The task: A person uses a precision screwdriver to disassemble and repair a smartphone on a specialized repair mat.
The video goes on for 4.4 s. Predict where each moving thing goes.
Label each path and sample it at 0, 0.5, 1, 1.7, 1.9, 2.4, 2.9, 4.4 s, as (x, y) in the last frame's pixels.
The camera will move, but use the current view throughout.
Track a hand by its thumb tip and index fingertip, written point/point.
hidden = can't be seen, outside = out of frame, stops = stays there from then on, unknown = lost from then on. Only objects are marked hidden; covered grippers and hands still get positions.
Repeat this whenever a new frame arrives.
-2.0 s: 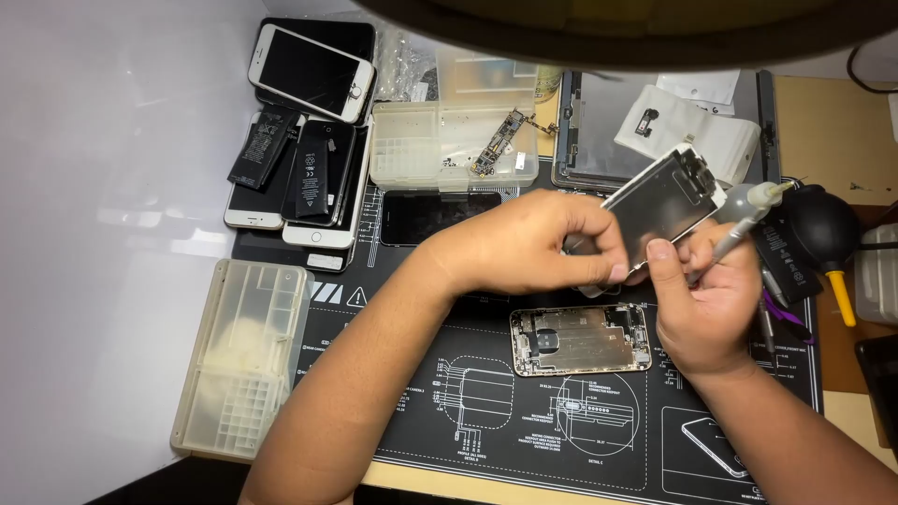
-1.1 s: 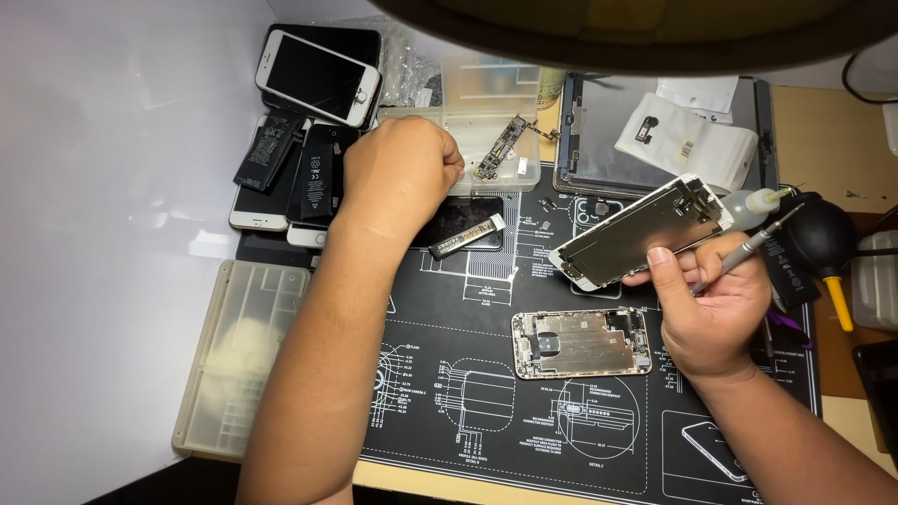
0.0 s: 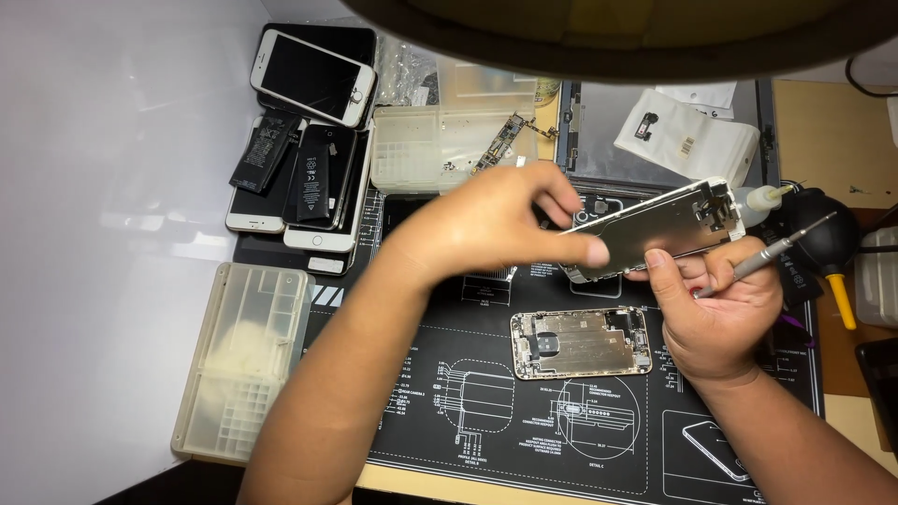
white phone display assembly with metal backplate: (648, 230) (533, 169) (537, 222) (536, 230) (536, 231) (533, 231) (522, 234) (521, 237)
silver precision screwdriver with red cap: (762, 258) (727, 258) (656, 260) (655, 258) (653, 260) (652, 260) (644, 261) (642, 261)
left hand: (603, 258)/(577, 212) (560, 126)/(569, 119) (575, 204)/(615, 168) (591, 210)/(611, 189) (587, 216)/(612, 192) (582, 216)/(610, 195) (574, 227)/(602, 208) (576, 230)/(598, 212)
right hand: (655, 256)/(705, 284) (720, 272)/(700, 288) (643, 264)/(655, 239) (648, 254)/(649, 234) (649, 256)/(647, 236) (652, 255)/(646, 239) (639, 257)/(633, 243) (636, 257)/(635, 237)

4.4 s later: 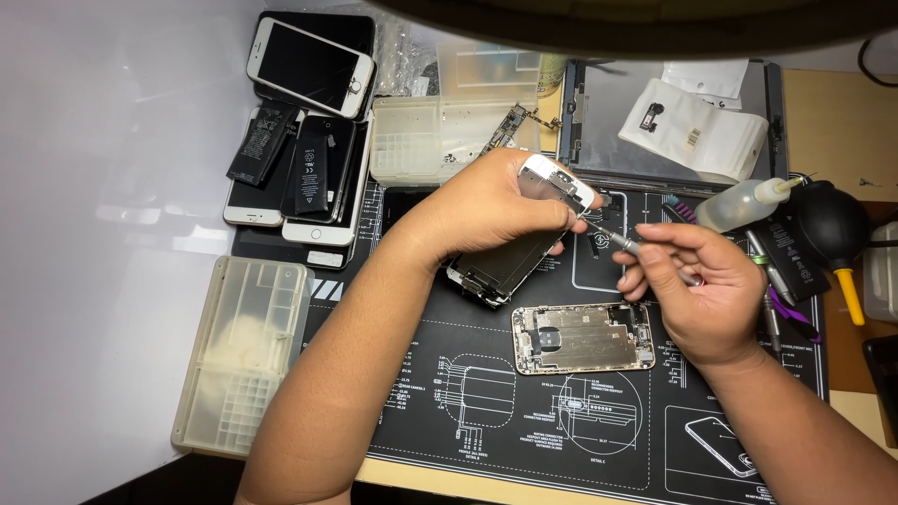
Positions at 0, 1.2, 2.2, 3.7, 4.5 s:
white phone display assembly with metal backplate: (522, 231) (545, 251) (608, 252) (613, 239) (631, 218)
silver precision screwdriver with red cap: (645, 255) (655, 247) (728, 244) (738, 254) (745, 250)
left hand: (578, 224)/(600, 206) (597, 221)/(599, 192) (638, 200)/(633, 200) (442, 165)/(454, 172) (639, 220)/(631, 209)
right hand: (639, 251)/(638, 231) (658, 246)/(656, 238) (653, 247)/(699, 266) (653, 244)/(699, 286) (663, 243)/(700, 285)

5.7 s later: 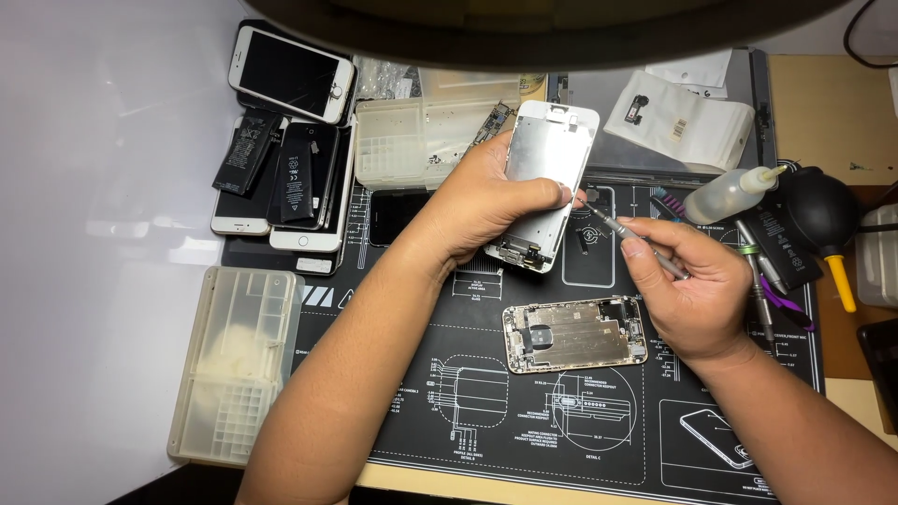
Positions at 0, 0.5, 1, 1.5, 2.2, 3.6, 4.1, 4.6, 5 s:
white phone display assembly with metal backplate: (540, 187) (543, 186) (544, 190) (543, 190) (544, 190) (540, 184) (552, 187) (558, 200) (562, 200)
left hand: (571, 197)/(568, 153) (568, 204)/(564, 152) (566, 211)/(561, 169) (562, 206)/(559, 174) (550, 203)/(560, 172) (556, 196)/(561, 151) (565, 200)/(539, 111) (589, 198)/(584, 189) (587, 178)/(582, 184)
right hand: (629, 243)/(631, 223) (623, 243)/(623, 223) (611, 255)/(616, 231) (623, 245)/(616, 232) (622, 246)/(619, 230) (615, 245)/(624, 234) (637, 240)/(643, 223) (635, 239)/(638, 222) (653, 236)/(626, 234)

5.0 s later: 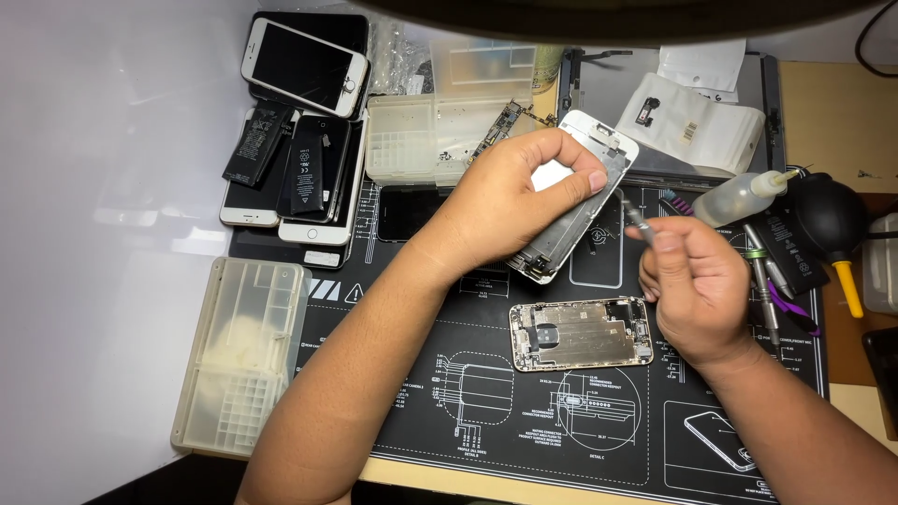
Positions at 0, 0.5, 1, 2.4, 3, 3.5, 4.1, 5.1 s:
white phone display assembly with metal backplate: (574, 196) (624, 214) (622, 207) (639, 203) (572, 121) (584, 127) stops
silver precision screwdriver with red cap: (647, 233) (722, 243) (725, 239) (742, 253) (664, 247) (653, 258) (648, 258) (641, 258)
left hand: (601, 175)/(594, 181) (632, 208)/(627, 212) (426, 161)/(433, 174) (632, 226)/(605, 181) (583, 165)/(573, 110) (584, 178)/(582, 117) (582, 179)/(586, 107) (579, 186)/(587, 123)
right hand: (663, 236)/(635, 234) (642, 248)/(692, 272) (648, 238)/(694, 268) (660, 236)/(705, 285) (679, 253)/(672, 239) (653, 263)/(659, 246) (642, 259)/(647, 244) (638, 252)/(633, 240)

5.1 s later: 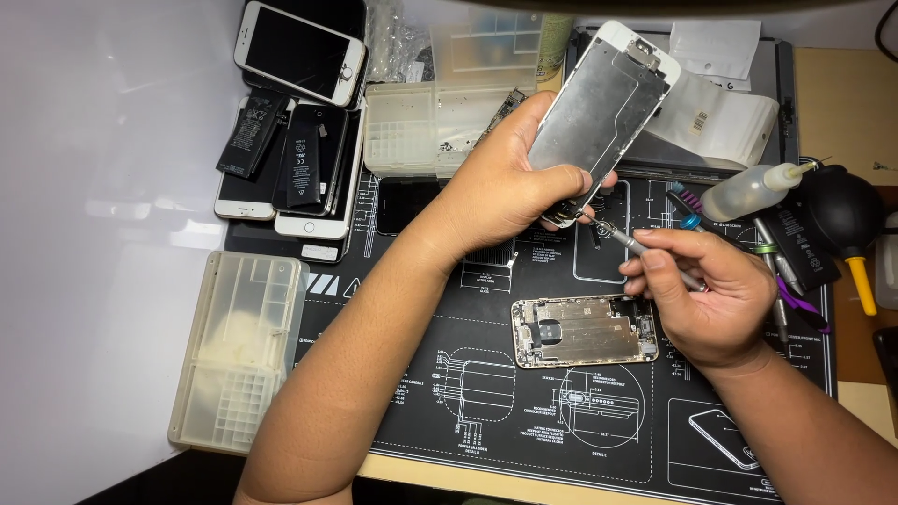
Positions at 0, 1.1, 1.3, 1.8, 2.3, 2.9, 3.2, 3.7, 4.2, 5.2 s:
white phone display assembly with metal backplate: (596, 123) (593, 119) (591, 119) (589, 116) (589, 116) (606, 132) (617, 148) (630, 172) (585, 312) (599, 258)
silver precision screwdriver with red cap: (648, 254) (646, 251) (650, 252) (646, 250) (647, 252) (671, 228) (662, 226) (777, 250) (750, 284) (770, 272)
left hand: (587, 179)/(595, 114) (582, 175)/(596, 99) (582, 175)/(595, 100) (578, 173)/(591, 98) (580, 172)/(590, 102) (595, 174)/(618, 157) (624, 198)/(631, 182) (625, 211)/(620, 212) (578, 335)/(578, 337) (414, 158)/(444, 155)
right hand: (646, 248)/(640, 235) (647, 246)/(639, 225) (629, 253)/(652, 227) (629, 258)/(636, 230) (630, 251)/(642, 236) (692, 232)/(674, 222) (678, 231)/(666, 223) (830, 314)/(751, 249) (642, 276)/(702, 313) (671, 236)/(719, 295)

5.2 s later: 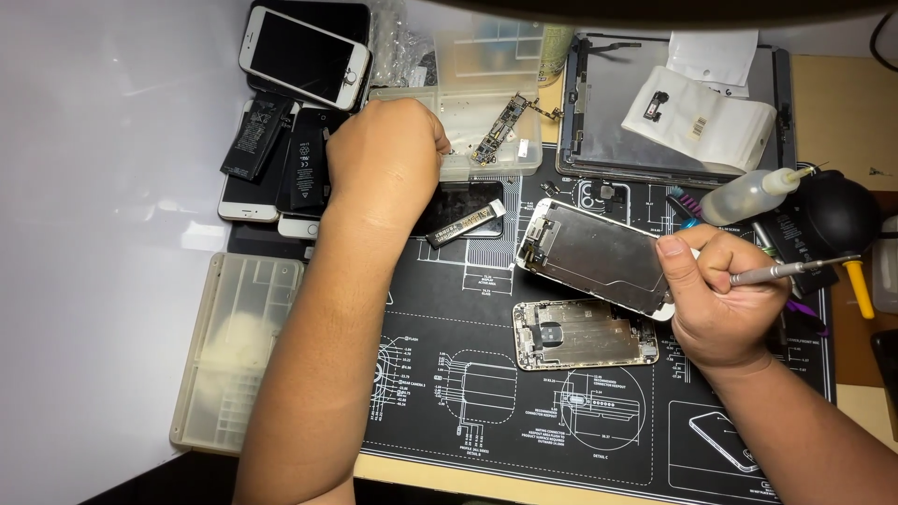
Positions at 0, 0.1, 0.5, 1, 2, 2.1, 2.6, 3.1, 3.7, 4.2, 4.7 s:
white phone display assembly with metal backplate: (600, 260) (600, 260) (599, 261) (607, 252) (581, 271) (571, 269) (574, 273) (572, 240) (536, 271) (538, 294) (538, 299)
silver precision screwdriver with red cap: (769, 274) (768, 274) (765, 270) (778, 273) (732, 278) (736, 275) (738, 278) (747, 249) (721, 292) (710, 312) (694, 297)
left hand: (417, 160)/(447, 158) (411, 162)/(449, 155) (412, 162)/(450, 154) (430, 119)/(442, 128) (577, 257)/(582, 252) (574, 252)/(588, 230) (598, 276)/(614, 251) (613, 215)/(618, 177) (571, 265)/(577, 244) (581, 298)/(576, 277) (583, 307)/(576, 287)
right hand: (671, 239)/(719, 297) (669, 239)/(716, 297) (663, 240)/(713, 295) (681, 235)/(722, 295) (680, 261)/(642, 275) (683, 253)/(647, 277) (658, 273)/(689, 300) (722, 278)/(743, 246) (694, 287)/(703, 267) (874, 316)/(674, 297) (663, 302)/(768, 307)

